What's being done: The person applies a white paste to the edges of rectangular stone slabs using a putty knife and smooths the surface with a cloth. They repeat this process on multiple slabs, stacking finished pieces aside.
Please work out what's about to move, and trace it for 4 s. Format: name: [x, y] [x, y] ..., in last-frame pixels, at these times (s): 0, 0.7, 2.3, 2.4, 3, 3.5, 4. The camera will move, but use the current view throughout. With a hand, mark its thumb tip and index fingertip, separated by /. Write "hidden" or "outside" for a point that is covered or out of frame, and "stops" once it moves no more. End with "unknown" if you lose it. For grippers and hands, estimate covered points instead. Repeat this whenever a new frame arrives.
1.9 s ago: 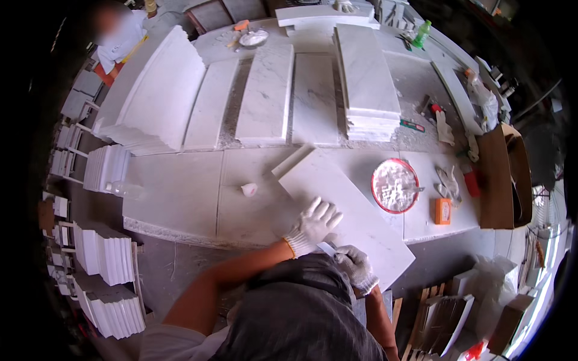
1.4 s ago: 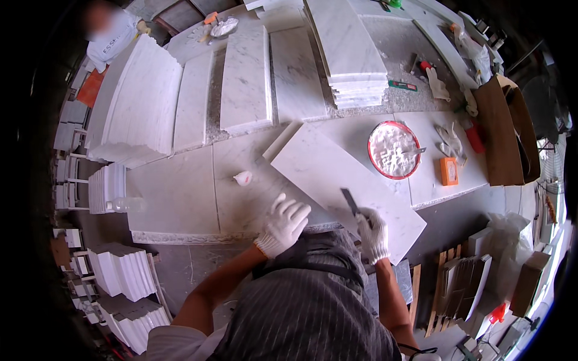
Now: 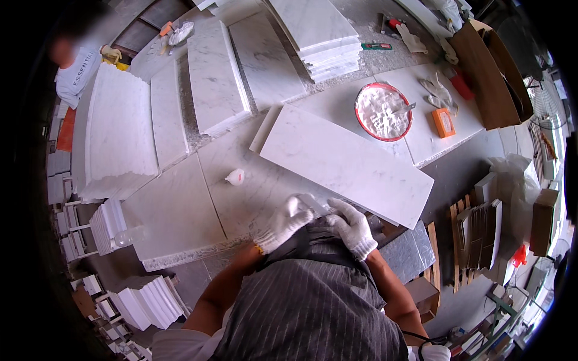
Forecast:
flat metal scraper blade: [318, 208] [306, 224] [379, 135] [379, 135] [381, 132] [375, 131] [391, 147]
small white glue bottle with red label: [236, 177] [236, 177] [236, 177] [236, 177] [230, 165] [224, 165] [245, 174]
left hand: [311, 210]/[312, 202] [301, 223]/[301, 226] [243, 181]/[230, 184] [241, 179]/[230, 183] [233, 162]/[222, 172] [228, 162]/[222, 169] [238, 167]/[233, 165]
right hand: [330, 218]/[330, 202] [313, 237]/[313, 230] [388, 141]/[387, 136] [388, 141]/[387, 137] [391, 138]/[390, 133] [386, 137]/[382, 132] [403, 157]/[399, 150]

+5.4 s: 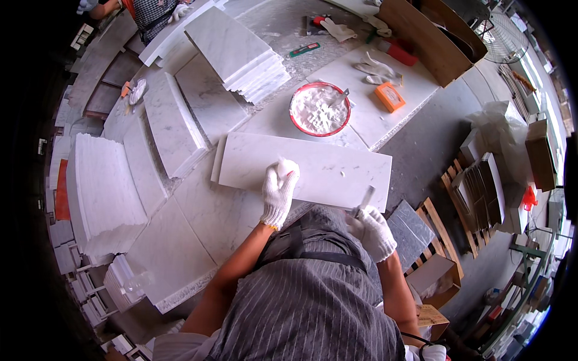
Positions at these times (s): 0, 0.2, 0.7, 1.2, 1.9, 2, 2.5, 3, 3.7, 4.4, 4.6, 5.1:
flat metal scraper blade: [367, 199] [358, 193] [353, 191] [347, 179] [347, 177] [345, 184] [346, 180] [343, 179] [345, 189] [361, 191] [371, 186] [371, 187]
small white glue bottle with red label: [285, 167] [297, 160] [299, 160] [299, 160] [299, 161] [299, 161] [300, 160] [301, 162] [300, 161] [299, 162] [312, 163] [320, 164]
left hand: [294, 173]/[285, 164] [304, 165]/[293, 155] [306, 167]/[294, 156] unknown
right hand: [364, 211]/[359, 210] [355, 209]/[354, 206] [358, 204]/[359, 187] [352, 192]/[351, 176] [352, 194]/[349, 177] [351, 201]/[348, 185] [351, 196]/[349, 181] [349, 196]/[346, 181] [353, 207]/[349, 190] [366, 208]/[365, 189] [372, 204]/[374, 185] [371, 203]/[374, 187]

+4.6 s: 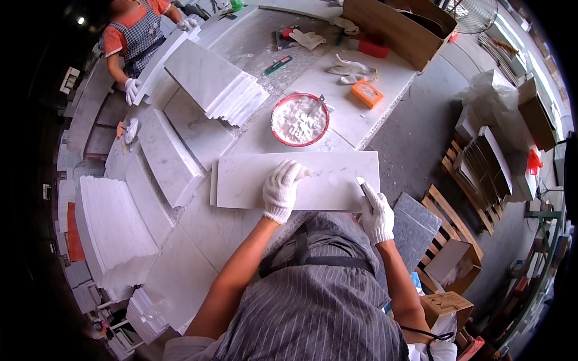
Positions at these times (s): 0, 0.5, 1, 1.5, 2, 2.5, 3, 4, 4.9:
flat metal scraper blade: [362, 184] [363, 185] [362, 185] [362, 185] [362, 185] [363, 186] [362, 186] [377, 177] [379, 164]
small white glue bottle with red label: [299, 172] [307, 172] [310, 173] [300, 174] [312, 176] [314, 177] [313, 177] [271, 186] [212, 229]
left hand: [298, 178]/[298, 164] [302, 179]/[309, 167] [304, 179]/[311, 168] [305, 181]/[306, 170] [312, 182]/[316, 172] [314, 182]/[316, 172] [314, 181]/[317, 173] [280, 188]/[267, 181] [216, 224]/[209, 227]
right hand: [367, 202]/[364, 183] [365, 201]/[365, 185] [365, 200]/[365, 185] [364, 200]/[365, 182] [364, 201]/[364, 182] [364, 201]/[365, 183] [364, 199]/[365, 184] [379, 190]/[381, 178] [379, 176]/[383, 160]

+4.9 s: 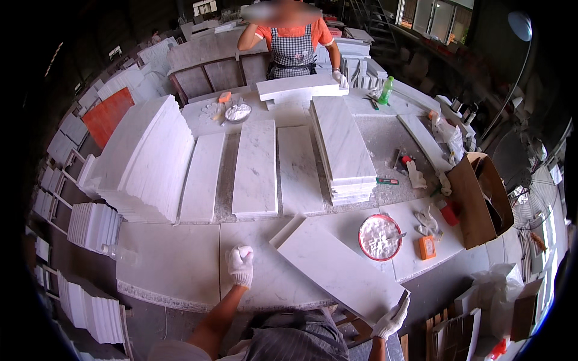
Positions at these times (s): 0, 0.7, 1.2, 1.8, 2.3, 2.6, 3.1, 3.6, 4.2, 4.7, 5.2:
left hand: [250, 253]/[242, 250] [253, 256]/[238, 244] [253, 257]/[243, 248] [252, 256]/[245, 248] [255, 257]/[242, 245] [253, 260]/[237, 247] [262, 285]/[244, 264] [320, 301]/[329, 281] [364, 304]/[382, 279] [362, 294]/[374, 276] [366, 292]/[376, 274]

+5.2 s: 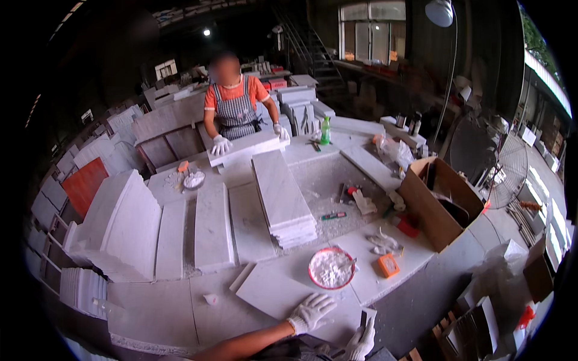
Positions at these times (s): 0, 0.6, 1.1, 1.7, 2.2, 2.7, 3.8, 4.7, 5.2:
flat metal scraper blade: [363, 320] [366, 320] [366, 317] [366, 317] [365, 317] [366, 318] [376, 318] [334, 310] [331, 307]
left hand: [330, 320]/[335, 302] [329, 320]/[333, 302] [329, 320]/[332, 301] [330, 322]/[333, 301] [337, 334]/[340, 309] [336, 332]/[339, 308] [322, 312]/[324, 291] [308, 336]/[310, 316] [308, 336]/[310, 316]
right hand: [363, 325]/[373, 312] [363, 327]/[366, 321] [365, 325]/[369, 321] [365, 325]/[368, 321] [365, 325]/[368, 322] [366, 326]/[368, 322] [373, 332]/[378, 321] [343, 321]/[341, 310] [342, 320]/[339, 308]

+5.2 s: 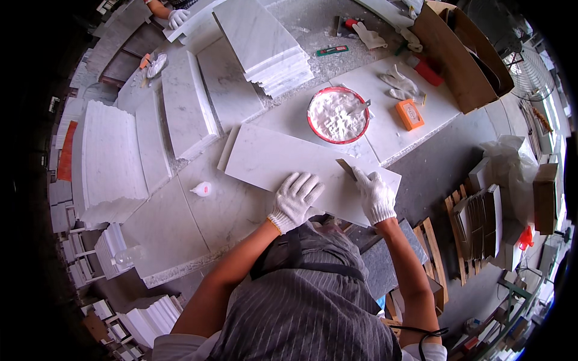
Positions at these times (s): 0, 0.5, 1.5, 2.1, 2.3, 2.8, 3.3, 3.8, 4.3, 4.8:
flat metal scraper blade: [348, 170] [348, 176] [346, 180] [339, 193] [345, 188] [347, 172] [341, 180] [350, 184] [333, 242] [350, 221]
left hand: [323, 212]/[322, 184] [321, 211]/[323, 184] [321, 211]/[323, 184] [320, 208]/[323, 184] [320, 210]/[323, 184] [321, 212]/[322, 184] [322, 211]/[322, 184] [323, 212]/[323, 184] [341, 189]/[348, 166] [340, 242]/[346, 227]
right hand: [362, 187]/[358, 171] [361, 194]/[357, 177] [361, 194]/[355, 177] [360, 203]/[348, 190] [365, 198]/[355, 184] [367, 186]/[358, 173] [364, 188]/[354, 177] [364, 198]/[357, 184] [349, 251]/[346, 244] [355, 241]/[355, 230]

